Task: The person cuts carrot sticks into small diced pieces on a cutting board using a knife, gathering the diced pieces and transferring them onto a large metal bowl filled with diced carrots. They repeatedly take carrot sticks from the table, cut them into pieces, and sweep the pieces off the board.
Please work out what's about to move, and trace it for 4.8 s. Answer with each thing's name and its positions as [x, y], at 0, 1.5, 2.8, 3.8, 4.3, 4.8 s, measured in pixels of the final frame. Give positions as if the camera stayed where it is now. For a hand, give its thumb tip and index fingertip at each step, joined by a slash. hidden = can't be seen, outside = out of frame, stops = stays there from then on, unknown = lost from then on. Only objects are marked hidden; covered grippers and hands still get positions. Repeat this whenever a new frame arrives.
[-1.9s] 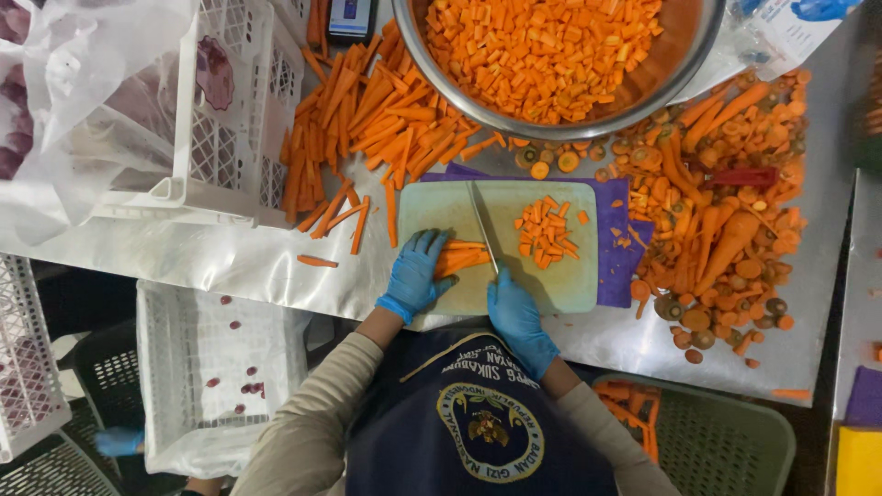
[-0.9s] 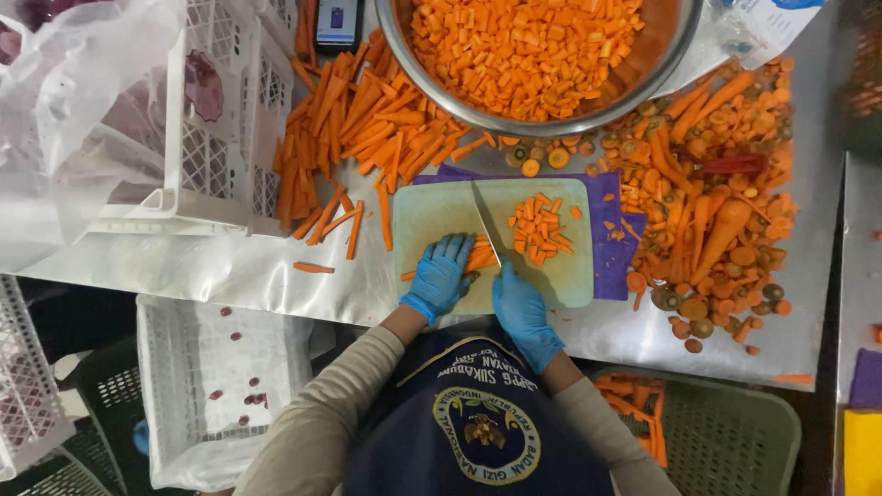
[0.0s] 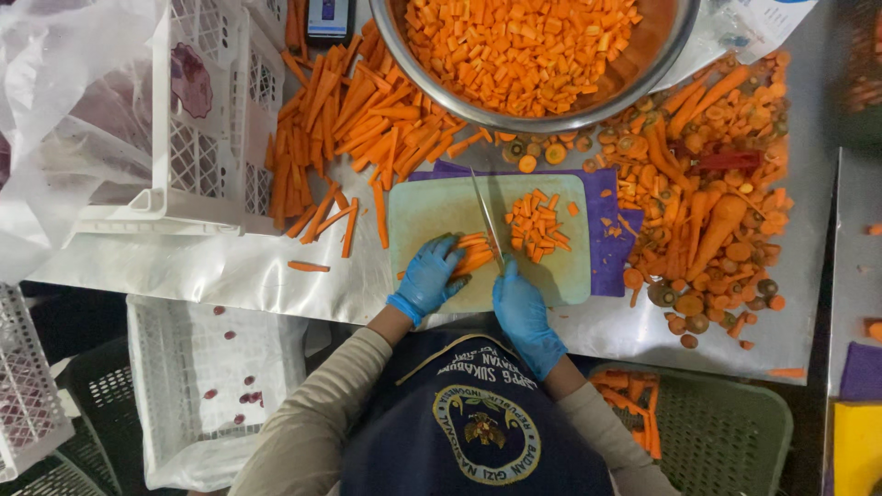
kitchen knife: [491, 231] [468, 236] [453, 237] [445, 245] [450, 238] [485, 233]
bunch of carrot sticks: [462, 256] [454, 255] [446, 256] [437, 265] [437, 264] [469, 263]
left hand: [467, 279]/[463, 252] [467, 271]/[463, 250] [453, 281]/[445, 255] [441, 283]/[437, 261] [440, 285]/[433, 263] [475, 284]/[467, 251]
right hand: [500, 281]/[510, 260] [481, 282]/[489, 262] [464, 282]/[473, 258] [463, 291]/[470, 271] [465, 277]/[479, 255] [493, 272]/[504, 262]

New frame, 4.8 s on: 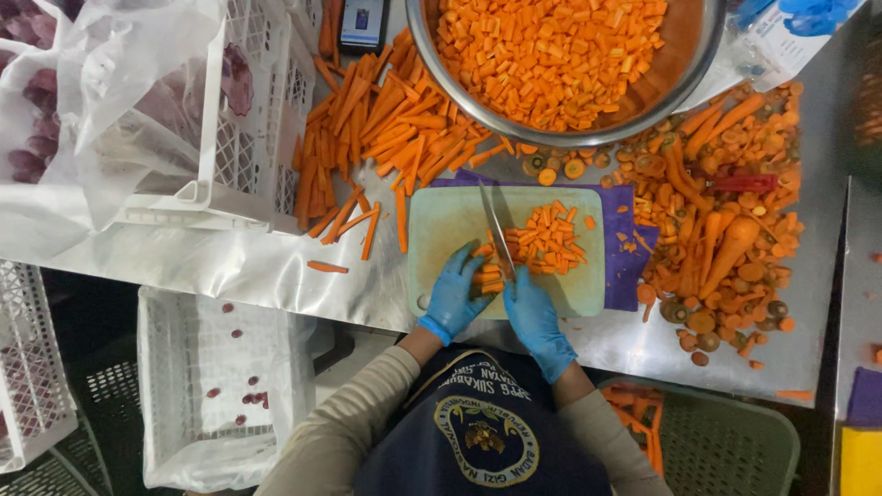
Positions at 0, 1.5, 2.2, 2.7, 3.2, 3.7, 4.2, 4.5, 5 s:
kitchen knife: [500, 244] [517, 219] [492, 257] [488, 249] [485, 264] [484, 265] [476, 257] [486, 257] [467, 269]
left hand: [490, 294]/[484, 260] [493, 290]/[487, 252] [478, 294]/[484, 266] [476, 294]/[479, 270] [483, 293]/[478, 268] [484, 292]/[479, 269] [481, 290]/[478, 266] [472, 290]/[472, 274] [461, 292]/[463, 282]
right hand: [507, 283]/[517, 273] [501, 264]/[527, 242] [494, 302]/[510, 298] [496, 290]/[509, 284] [498, 314]/[507, 298] [502, 311]/[506, 299] [489, 298]/[499, 276] [499, 300]/[507, 292] [490, 317]/[491, 305]

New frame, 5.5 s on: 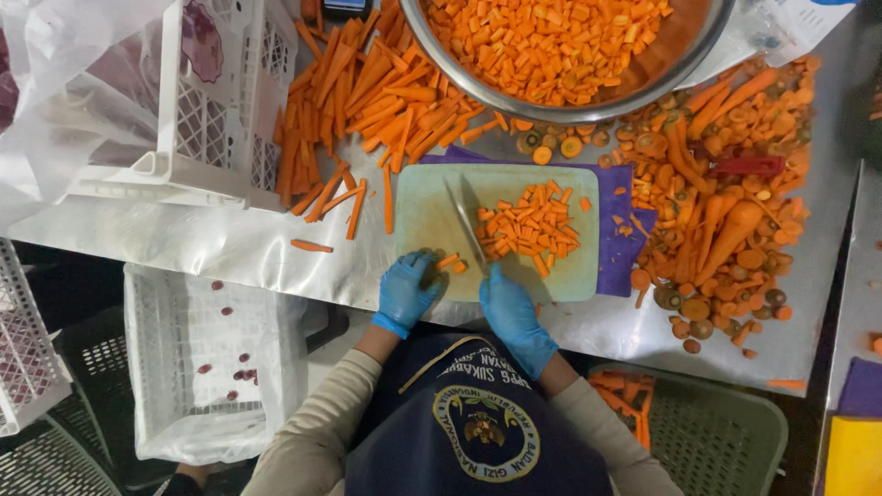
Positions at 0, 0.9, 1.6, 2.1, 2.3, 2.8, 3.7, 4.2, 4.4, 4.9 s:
kitchen knife: [471, 240] [536, 211] [510, 244] [502, 275] [498, 279] [533, 276] [462, 183] [460, 209] [488, 212] [475, 232]
bunch of carrot sticks: hidden hidden [375, 86] [389, 126] [430, 170] [452, 223] [440, 228] [452, 233] [453, 239] [446, 240]
small heap of diced carrot: [533, 226] [554, 215] [543, 221] stops
left hand: [440, 279]/[435, 256] [532, 242]/[519, 195] [420, 129]/[388, 68] [393, 141]/[384, 113] [423, 196]/[416, 161] [455, 248]/[449, 197] [435, 250]/[431, 215] [447, 257]/[439, 214] [454, 267]/[448, 217] [453, 272]/[439, 215]
right hand: [485, 284]/[495, 270] [537, 258]/[543, 252] [514, 281]/[516, 271] [518, 325]/[521, 296] [519, 321]/[523, 294] [547, 327]/[563, 295] [475, 208]/[478, 196] [480, 241]/[489, 234] [496, 250]/[506, 244] [484, 280]/[494, 261]

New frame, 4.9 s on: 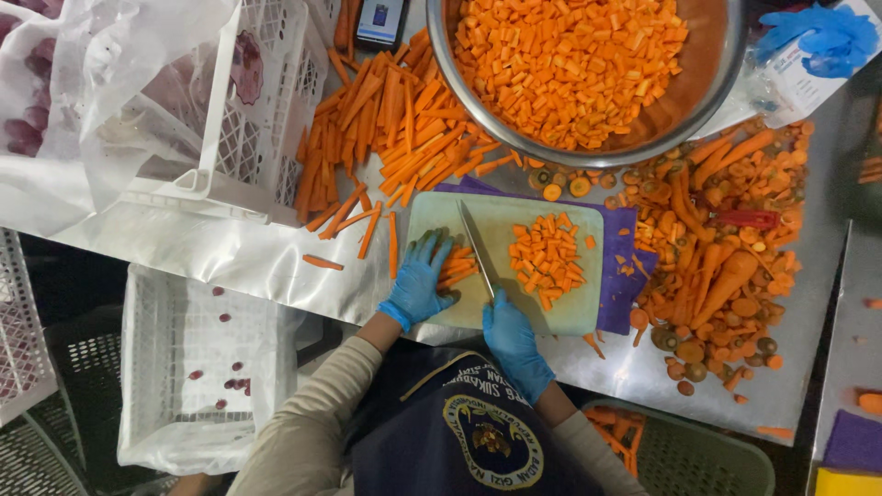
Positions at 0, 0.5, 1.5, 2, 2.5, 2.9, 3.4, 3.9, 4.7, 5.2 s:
kitchen knife: [480, 259] [501, 258] [494, 241] [496, 262] [481, 268] [476, 263] [471, 267] [464, 264] [457, 271] [450, 264]
bunch of carrot sticks: [452, 266] [480, 273] [478, 275] [476, 276] [469, 279] [470, 278] [459, 285] [460, 284] [454, 287] [449, 287]
left hand: [456, 297]/[447, 241] [481, 299]/[482, 254] [469, 303]/[486, 277] [466, 300]/[479, 284] [468, 301]/[468, 274] [467, 296]/[468, 275] [465, 308]/[457, 271] [460, 302]/[457, 275] [453, 303]/[446, 273] [449, 307]/[443, 278]
right hand: [485, 307]/[496, 289] [509, 302]/[519, 281] [498, 281]/[508, 260] [495, 313]/[507, 295] [489, 325]/[501, 306] [486, 313]/[491, 299] [485, 320]/[492, 308] [473, 314]/[481, 294] [471, 322]/[479, 301] [460, 310]/[470, 284]

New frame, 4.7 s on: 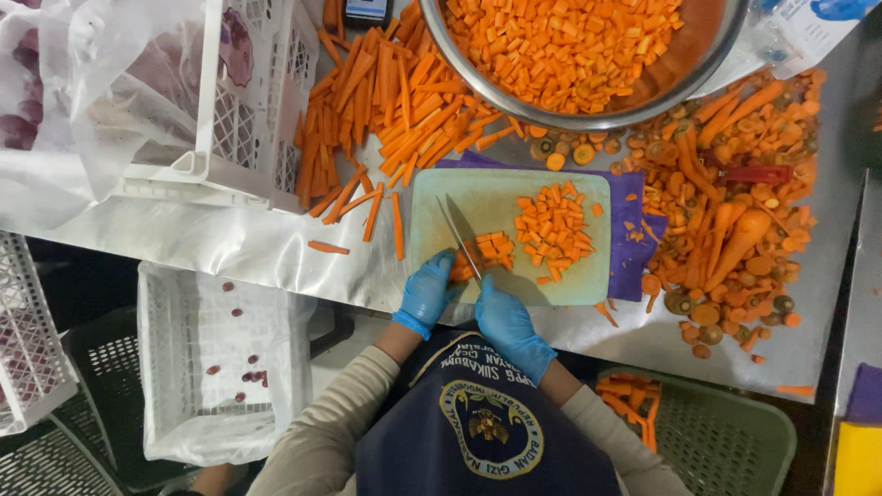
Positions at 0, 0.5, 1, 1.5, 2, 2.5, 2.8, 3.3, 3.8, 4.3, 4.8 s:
kitchen knife: [463, 249] [456, 244] [484, 239] [470, 251] [489, 247] [476, 252] [472, 245] [525, 234] [511, 236] [516, 230] [494, 231]
bunch of carrot sticks: hidden hidden hidden hidden hidden hidden hidden hidden [402, 145] [469, 245] [474, 249]
left hand: [462, 282]/[452, 252] [458, 286]/[450, 257] [480, 277]/[470, 248] [473, 279]/[469, 256] [483, 280]/[472, 256] [473, 278]/[466, 253] [473, 275]/[469, 256] [472, 241]/[467, 212] [407, 149]/[400, 129] [450, 263]/[450, 237] [470, 266]/[471, 230]
right hand: [481, 300]/[487, 278] [469, 289]/[477, 263] [500, 289]/[510, 270] [490, 300]/[494, 278] [506, 293]/[513, 278] [499, 305]/[503, 282] [487, 290]/[493, 270] [528, 286]/[535, 276] [521, 275]/[532, 263] [519, 270]/[531, 261] [506, 273]/[515, 266]

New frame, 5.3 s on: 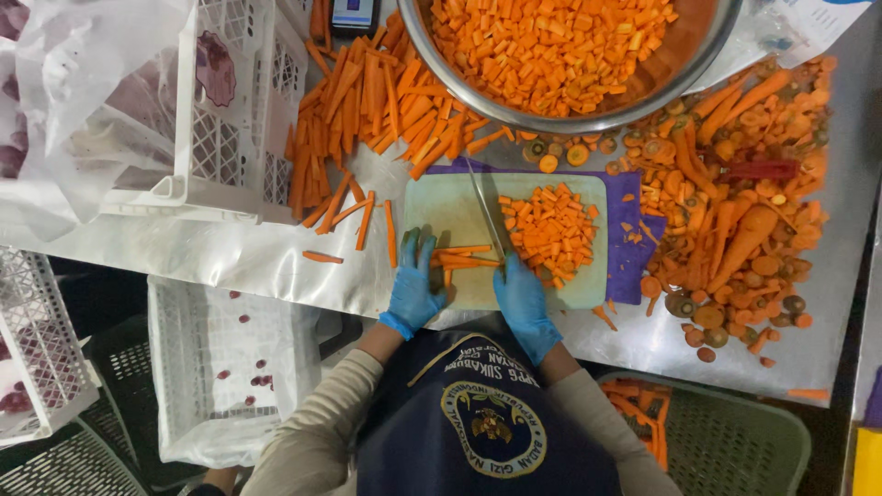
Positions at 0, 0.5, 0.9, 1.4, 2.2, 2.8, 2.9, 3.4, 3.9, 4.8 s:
kitchen knife: [491, 226] [466, 225] [472, 242] [471, 243] [456, 247] [483, 240] [477, 244] [470, 234] [466, 247] [458, 250]
left hand: [450, 288]/[432, 237] [458, 287]/[458, 267] [456, 284]/[452, 248] [452, 282]/[452, 260] [452, 281]/[453, 265] [475, 276]/[468, 247] [471, 277]/[464, 250] [468, 274]/[464, 253] [465, 278]/[459, 256] [462, 281]/[452, 259]
right hand: [497, 268]/[508, 257] [490, 262]/[495, 246] [485, 287]/[493, 274] [484, 287]/[491, 269] [474, 289]/[481, 268] [500, 289]/[508, 280] [494, 294]/[501, 284] [482, 280]/[492, 264] [489, 295]/[493, 283] [484, 300]/[487, 284]

